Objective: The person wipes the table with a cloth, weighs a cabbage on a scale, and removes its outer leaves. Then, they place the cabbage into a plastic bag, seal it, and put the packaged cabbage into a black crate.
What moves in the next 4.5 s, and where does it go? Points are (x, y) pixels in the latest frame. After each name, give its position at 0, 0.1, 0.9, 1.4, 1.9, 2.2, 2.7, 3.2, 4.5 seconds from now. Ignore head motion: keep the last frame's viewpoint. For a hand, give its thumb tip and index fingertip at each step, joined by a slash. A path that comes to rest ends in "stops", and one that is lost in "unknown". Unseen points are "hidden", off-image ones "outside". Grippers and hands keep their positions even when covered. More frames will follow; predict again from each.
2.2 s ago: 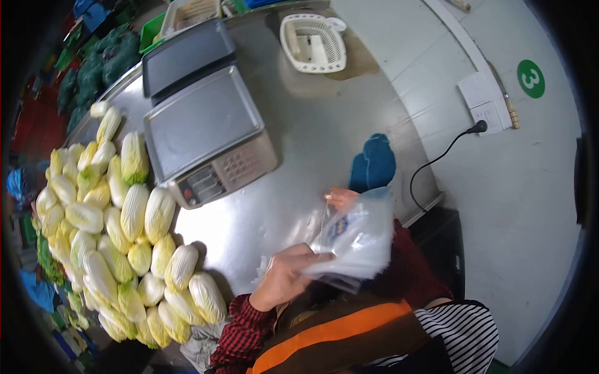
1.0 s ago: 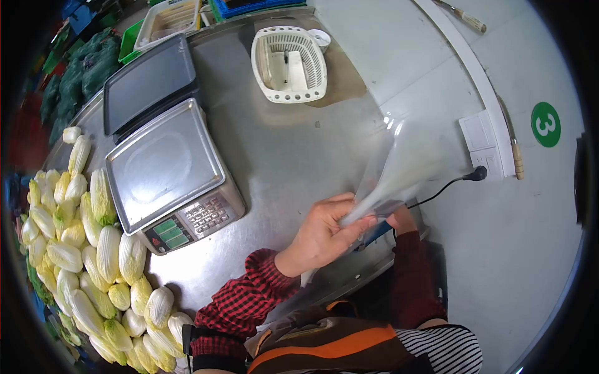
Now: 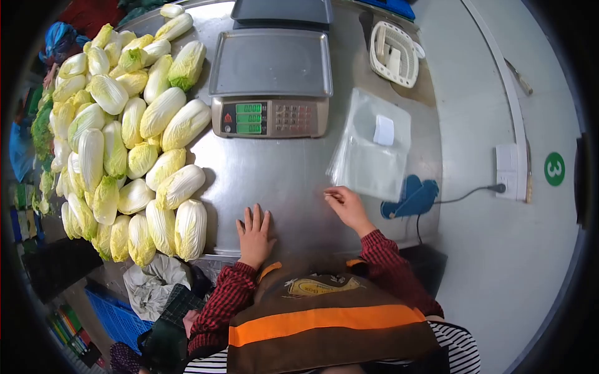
blue cloth: (412, 197) (412, 197) (416, 211) (267, 151) (268, 235) (391, 221) (408, 224) stops
napa cabbage: (190, 229) (190, 229) (190, 229) (190, 229) (190, 229) (190, 229) (195, 221) (262, 69) (271, 57)
left hand: (273, 241)/(267, 214) (271, 245)/(269, 219) (252, 244)/(252, 237) (219, 248)/(218, 241) (220, 246)/(219, 238) (201, 236)/(196, 229) (210, 237)/(179, 212) (280, 63)/(248, 50) (245, 179)/(244, 176)
right hand: (328, 198)/(327, 193) (330, 211)/(330, 205) (430, 212)/(434, 211) (237, 161)/(254, 144) (285, 253)/(278, 248) (391, 243)/(392, 237) (313, 226)/(314, 218) (288, 213)/(290, 205) (254, 79)/(294, 54)

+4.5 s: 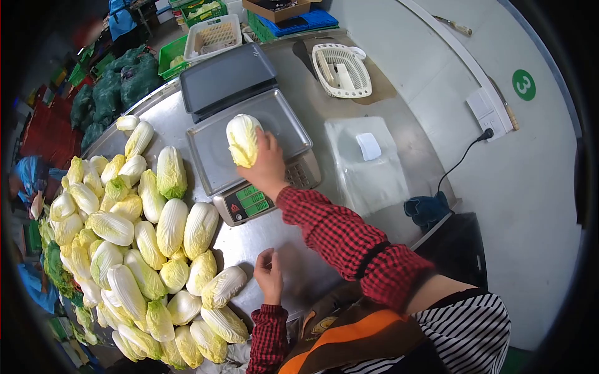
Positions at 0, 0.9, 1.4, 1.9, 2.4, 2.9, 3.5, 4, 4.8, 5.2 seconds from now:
napa cabbage: (244, 140) (316, 260) (334, 279) (335, 292) (315, 316) (342, 280) (336, 283) (407, 255) (439, 226) (429, 208)
loose cabbage leaf: hidden hidden hidden (364, 298) (401, 278) (366, 254) (366, 254) (349, 245) (293, 208) (293, 208)
left hand: (276, 253)/(274, 251) (307, 265)/(299, 239) (327, 273)/(320, 253) (324, 284)/(321, 263) (303, 316)/(311, 288) (320, 270)/(321, 258) (327, 270)/(317, 258) (363, 247)/(352, 233) (380, 191)/(379, 186) (391, 181)/(390, 179)
right hand: (240, 168)/(262, 128) (327, 273)/(327, 244) (339, 279)/(333, 272) (354, 275)/(342, 275) (385, 282)/(376, 275) (339, 284)/(347, 254) (339, 291)/(335, 268) (406, 259)/(392, 254) (428, 245)/(419, 234) (414, 225)/(411, 211)

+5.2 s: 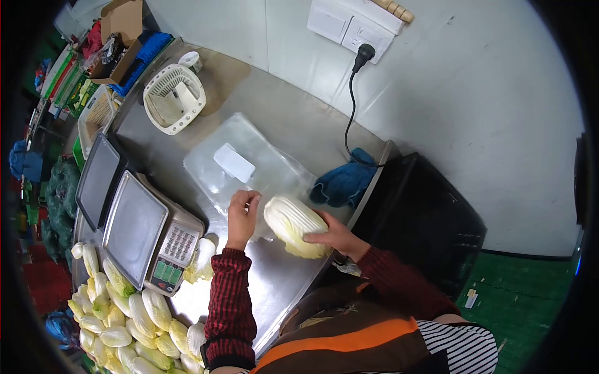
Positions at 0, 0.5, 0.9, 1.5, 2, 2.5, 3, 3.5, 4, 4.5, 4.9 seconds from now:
napa cabbage: (297, 227) (288, 240) (272, 264) (249, 288) (261, 277) (280, 266) (280, 266) (280, 266) (280, 266) (280, 266) (294, 299)
clear plastic bag with label: (255, 182) (288, 230) (272, 262) (248, 295) (260, 287) (272, 278) (276, 295) (277, 295) (281, 285) (283, 289) (293, 323)
left hand: (257, 198)/(256, 196) (304, 287)/(303, 276) (266, 286)/(272, 286) (289, 320)/(289, 315) (261, 320)/(242, 312) (268, 312)/(263, 310) (277, 328)/(272, 327) (268, 329)/(273, 326) (274, 330)/(278, 328) (279, 329)/(282, 327) (250, 334)/(249, 336)
right hand: (305, 239)/(307, 211) (292, 271)/(305, 235) (272, 282)/(277, 258) (253, 308)/(257, 285) (255, 298)/(274, 274) (293, 310)/(300, 291) (295, 336)/(295, 330) (279, 339)/(281, 336) (360, 327)/(355, 321) (324, 308)/(321, 307) (334, 312)/(334, 312)

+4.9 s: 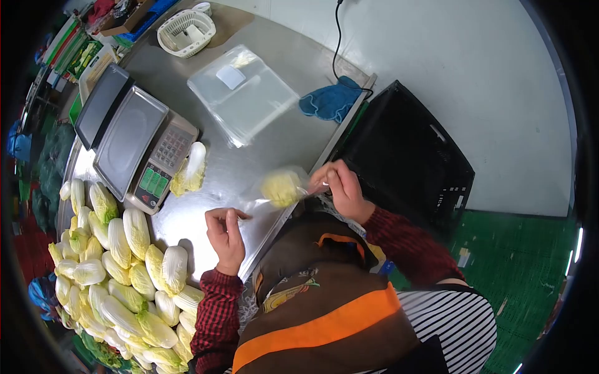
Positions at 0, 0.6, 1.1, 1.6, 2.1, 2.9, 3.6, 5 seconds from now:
napa cabbage: (282, 187) (274, 203) (331, 151) (395, 134) hidden hidden hidden hidden
loose cabbage leaf: (190, 169) (190, 169) (190, 169) (190, 169) (190, 171) (214, 193) (206, 233) hidden
clear plastic bag with label: (280, 189) (269, 202) (330, 141) (398, 129) hidden hidden hidden hidden
left hand: (230, 211)/(229, 216) (252, 234)/(251, 209) (295, 132)/(304, 141) (295, 151)/(293, 149) (186, 179)/(168, 180) (207, 216)/(205, 216) (203, 254)/(199, 253) (172, 265)/(154, 261)
right hand: (325, 172)/(324, 178) (289, 204)/(269, 178) (357, 154)/(338, 150) (390, 136)/(404, 137) (389, 137)/(390, 132) (301, 99)/(297, 92) (232, 204)/(227, 198) (235, 218)/(235, 215)

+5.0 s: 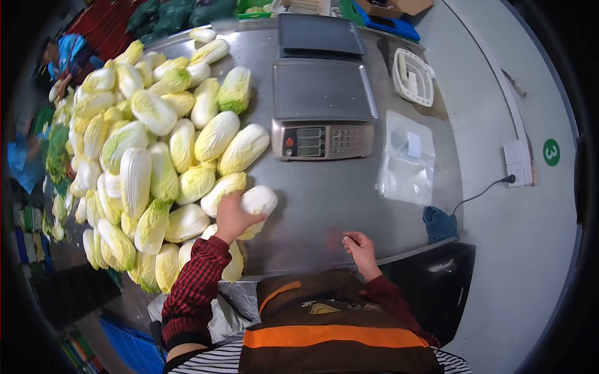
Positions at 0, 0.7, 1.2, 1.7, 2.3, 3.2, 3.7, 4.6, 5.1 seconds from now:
napa cabbage: (254, 209) (313, 87) (313, 87) (327, 89) (426, 237) (394, 215) (361, 203) (368, 206) (368, 206)
clear plastic bag with label: hidden hidden hidden hidden (415, 165) (402, 215) (363, 214) (361, 223) (360, 226)
left hand: (259, 214)/(244, 191) (297, 78)/(277, 78) (251, 121)/(242, 117) (311, 83)/(308, 85) (412, 184)/(412, 180) (386, 254)/(401, 232) (338, 243)/(332, 238) (321, 239)/(319, 244) (321, 245)/(321, 249)
right hand: (346, 238)/(345, 235) (370, 223)/(369, 223) (359, 119)/(358, 118) (330, 95)/(339, 99) (431, 246)/(426, 239) (396, 226)/(392, 217) (361, 214)/(360, 208) (334, 253)/(337, 250) (342, 283)/(344, 277)

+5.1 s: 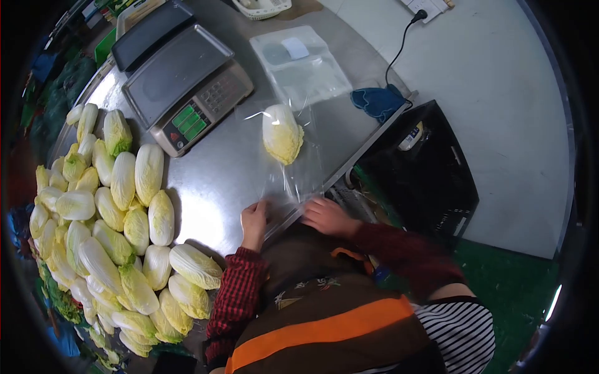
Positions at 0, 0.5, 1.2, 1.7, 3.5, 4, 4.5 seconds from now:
napa cabbage: (282, 134) (282, 134) (286, 157) (287, 154) (419, 163) (417, 146) (417, 146)
clear plastic bag with label: (285, 157) (285, 151) (286, 156) (292, 154) (419, 164) (417, 146) (417, 146)
left hand: (263, 201)/(269, 203) (252, 188)/(256, 177) (260, 166)/(245, 163) (293, 185)/(298, 157) (381, 135)/(377, 136) (207, 183)/(196, 183) (161, 168)/(133, 155)
right hand: (307, 223)/(306, 216) (334, 172)/(331, 165) (322, 158)/(331, 160) (381, 246)/(380, 238) (415, 180)/(416, 171) (440, 138)/(443, 138) (304, 111)/(304, 100)

